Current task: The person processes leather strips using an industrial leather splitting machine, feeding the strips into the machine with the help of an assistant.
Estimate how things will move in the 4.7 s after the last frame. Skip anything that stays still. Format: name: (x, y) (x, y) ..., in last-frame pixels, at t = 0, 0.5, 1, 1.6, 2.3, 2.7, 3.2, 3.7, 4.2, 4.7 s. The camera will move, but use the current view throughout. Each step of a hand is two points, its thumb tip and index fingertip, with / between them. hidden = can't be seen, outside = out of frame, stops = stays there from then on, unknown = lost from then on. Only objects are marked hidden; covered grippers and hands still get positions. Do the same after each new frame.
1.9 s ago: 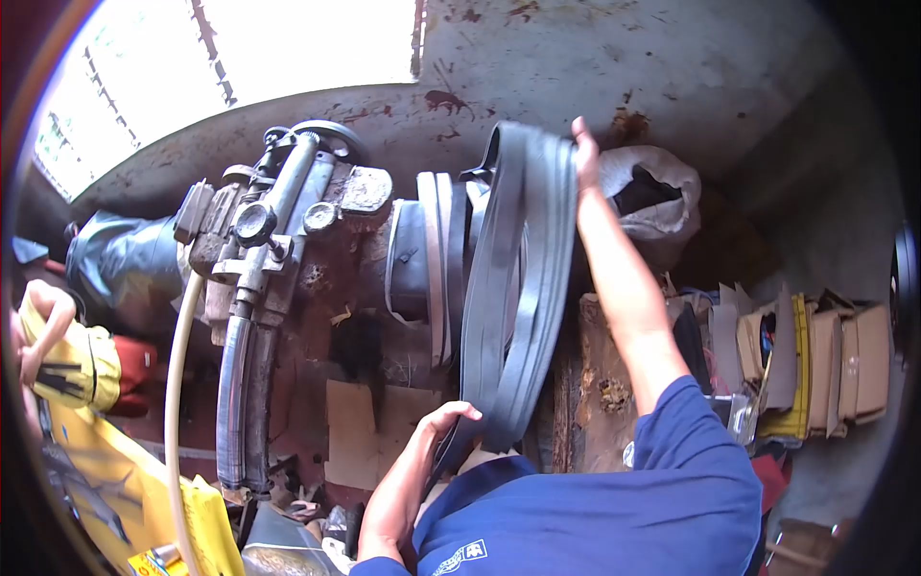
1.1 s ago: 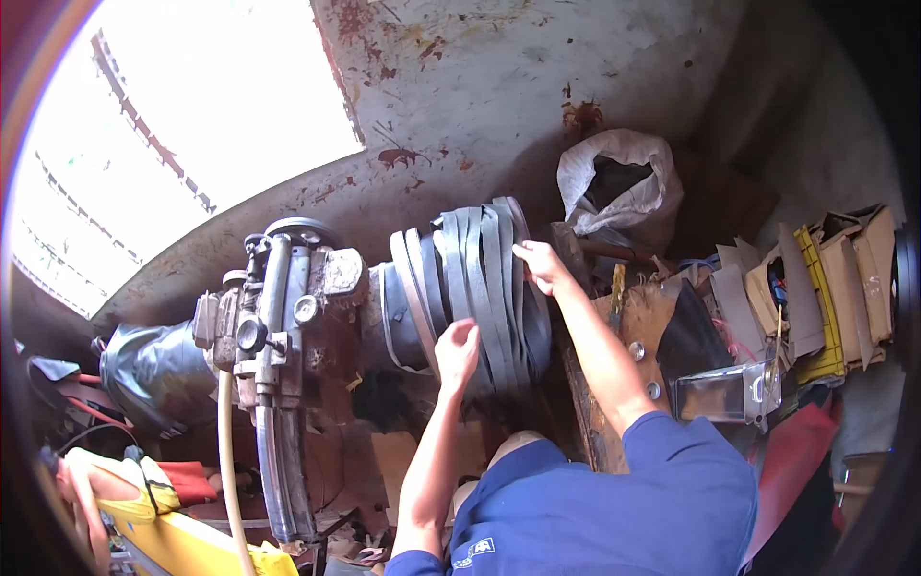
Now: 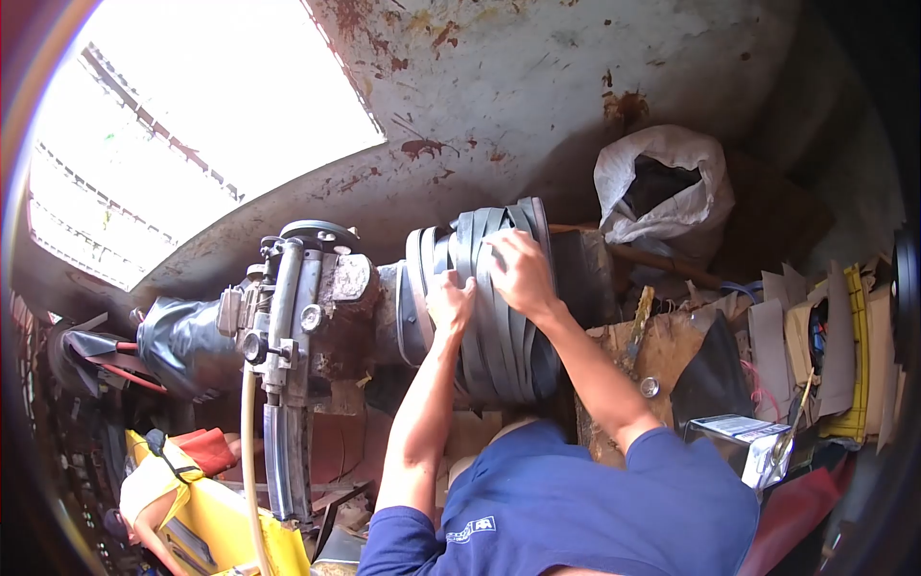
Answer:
dark leather strip: hidden (453, 265) (426, 283) (339, 513) (362, 560) (409, 571) (382, 539) (327, 557) (313, 527) (323, 510)
left hand: (472, 282)/(452, 274) (461, 278)/(460, 282) (406, 286)/(408, 278) (269, 561)/(254, 547) (321, 563)/(313, 544) (359, 567)/(379, 562) (354, 539)/(353, 533) outside/(300, 562) (305, 537)/(311, 537) (318, 512)/(320, 510)
right hand: (491, 257)/(489, 244) (467, 264)/(464, 256) (457, 276)/(458, 252) (444, 217)/(452, 224) (412, 564)/(419, 556) (435, 562)/(434, 550) (390, 535)/(378, 530) (363, 558)/(328, 543) (349, 533)/(342, 532) (342, 517)/(340, 517)

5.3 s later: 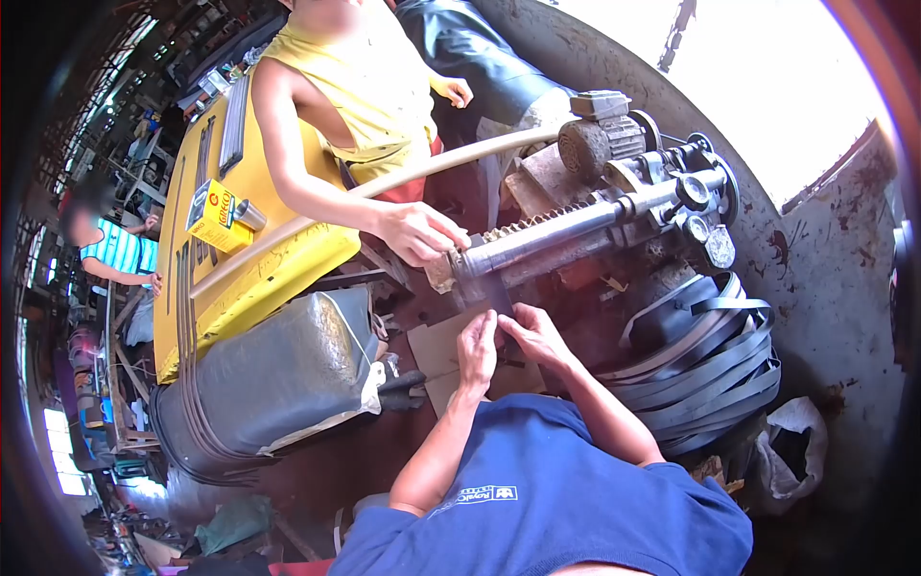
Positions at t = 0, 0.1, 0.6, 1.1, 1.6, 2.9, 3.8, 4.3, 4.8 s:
dark leather strip: (498, 302) (498, 302) (500, 308) (501, 306) (493, 294) (464, 220) (453, 210) (452, 202) (429, 171)
left hand: (489, 311)/(502, 318) (483, 312)/(497, 331) (491, 322)/(510, 323) (509, 335)/(515, 333) (477, 343)/(515, 343) (494, 361)/(529, 357) (480, 339)/(508, 337) (521, 374)/(534, 376) (522, 371)/(534, 365)
right hand: (500, 318)/(497, 323) (499, 326)/(502, 336) (503, 352)/(502, 347) (509, 360)/(509, 357) (506, 332)/(504, 334) (509, 327)/(501, 317) (521, 356)/(511, 350) (522, 351)/(516, 344) (543, 349)/(536, 341)

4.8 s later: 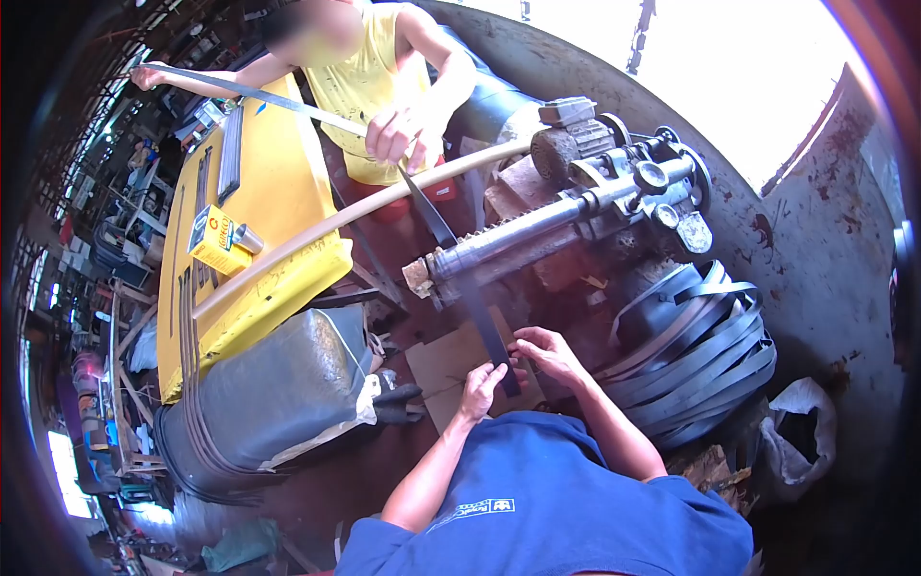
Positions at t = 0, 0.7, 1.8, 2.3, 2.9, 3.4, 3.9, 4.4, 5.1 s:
dark leather strip: (409, 187) (373, 125) (258, 167) stops
small wooden block: (417, 276) (417, 276) (417, 276) (417, 276) (417, 276) (417, 276) (414, 279) (416, 310) (439, 337)
splitting machine's hinged steel roller arm: (511, 233) (511, 233) (511, 233) (511, 233) (511, 233) (511, 233) (511, 233) (512, 232) (488, 175)
left hand: (502, 365)/(514, 361) (474, 311)/(480, 307) (447, 351)/(455, 344) (461, 362)/(466, 357) (459, 362)/(463, 358) (414, 314)/(424, 307) (410, 275)/(427, 265) (405, 307)/(417, 292) (421, 300)/(446, 317)
right hand: (520, 342)/(514, 336) (533, 353)/(527, 349) (610, 300)/(607, 293) (598, 291)/(598, 280) (602, 291)/(604, 283) (648, 251)/(654, 242) (624, 174)/(648, 151) (617, 149)/(635, 136) (535, 103)/(549, 85)

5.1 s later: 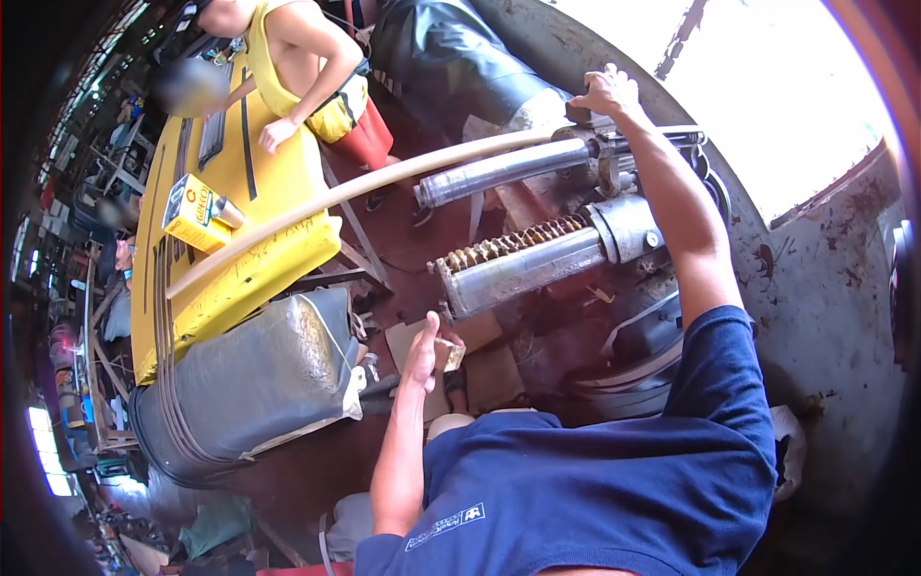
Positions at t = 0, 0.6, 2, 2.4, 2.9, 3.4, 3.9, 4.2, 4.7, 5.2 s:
small wooden block: (448, 354) (458, 345) (450, 328) (450, 330) (455, 338) stops
left hand: (432, 315)/(454, 331) (447, 311)/(459, 323) (457, 318)/(444, 297) (459, 319)/(442, 293) (453, 316)/(440, 294) stops
right hand: (575, 103)/(593, 85) (569, 103)/(586, 86) (573, 100)/(589, 84) (574, 98)/(590, 82) (575, 96)/(591, 82) (577, 95)/(593, 80) (581, 93)/(598, 78) (582, 93)/(601, 76) (586, 92)/(605, 75) (594, 89)/(614, 75)

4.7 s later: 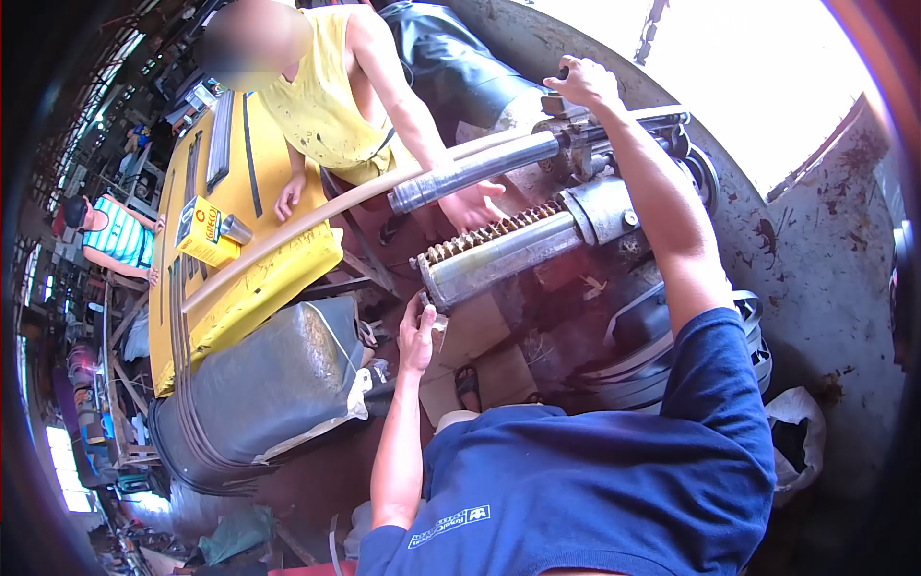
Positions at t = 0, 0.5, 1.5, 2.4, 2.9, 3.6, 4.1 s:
splitting machine's hinged steel roller arm: (478, 168) (480, 171) (500, 210) (508, 233) (493, 222) (487, 213) (488, 213)
left hand: (429, 305)/(430, 295) (431, 306)/(427, 293) (428, 305)/(429, 292) (425, 304)/(430, 295) (420, 313)/(432, 302) (409, 309)/(424, 292) (410, 309)/(426, 293)
right hand: (545, 81)/(564, 63) (552, 78)/(572, 62) (610, 121)/(633, 112) (630, 184)/(653, 157) (651, 187)/(652, 167) (644, 203)/(660, 192) (642, 199)/(661, 189)

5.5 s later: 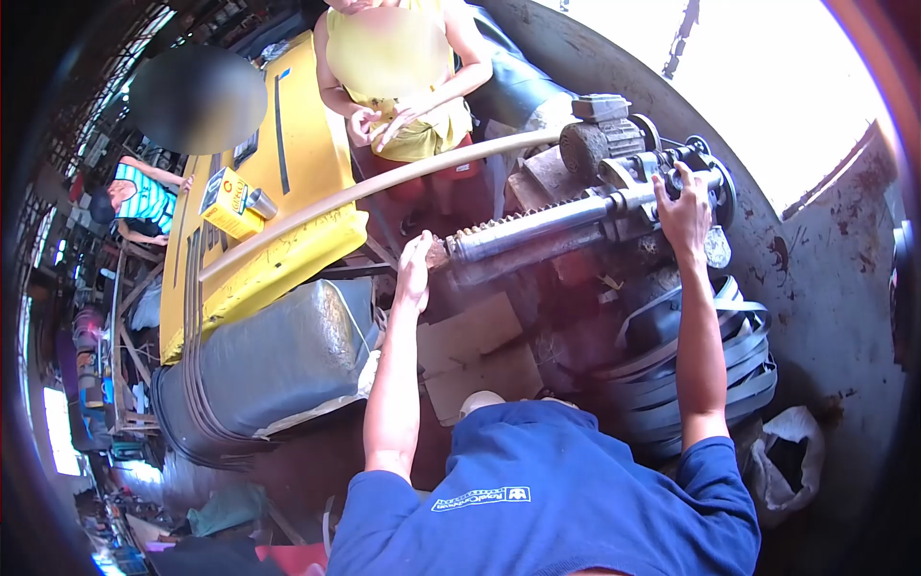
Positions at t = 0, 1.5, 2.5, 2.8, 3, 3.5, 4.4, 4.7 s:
splitting machine's hinged steel roller arm: (532, 228) (531, 228) (577, 246) stops
dark leather strip: hidden hidden hidden hidden hidden (729, 306) (711, 341) (523, 418)
left hand: (419, 235)/(431, 237) (436, 241)/(447, 238) (446, 264)/(465, 258) (447, 264)/(467, 261) (443, 267)/(467, 268) (551, 380)/(550, 376) (713, 316)/(720, 288) (315, 395)/(282, 297)
right hand: (657, 178)/(680, 163) (656, 177)/(680, 164) (624, 359)/(645, 338) (610, 362)/(630, 340) (629, 361)/(644, 346) (749, 305)/(753, 300) (712, 367)/(722, 345) (553, 435)/(553, 405)

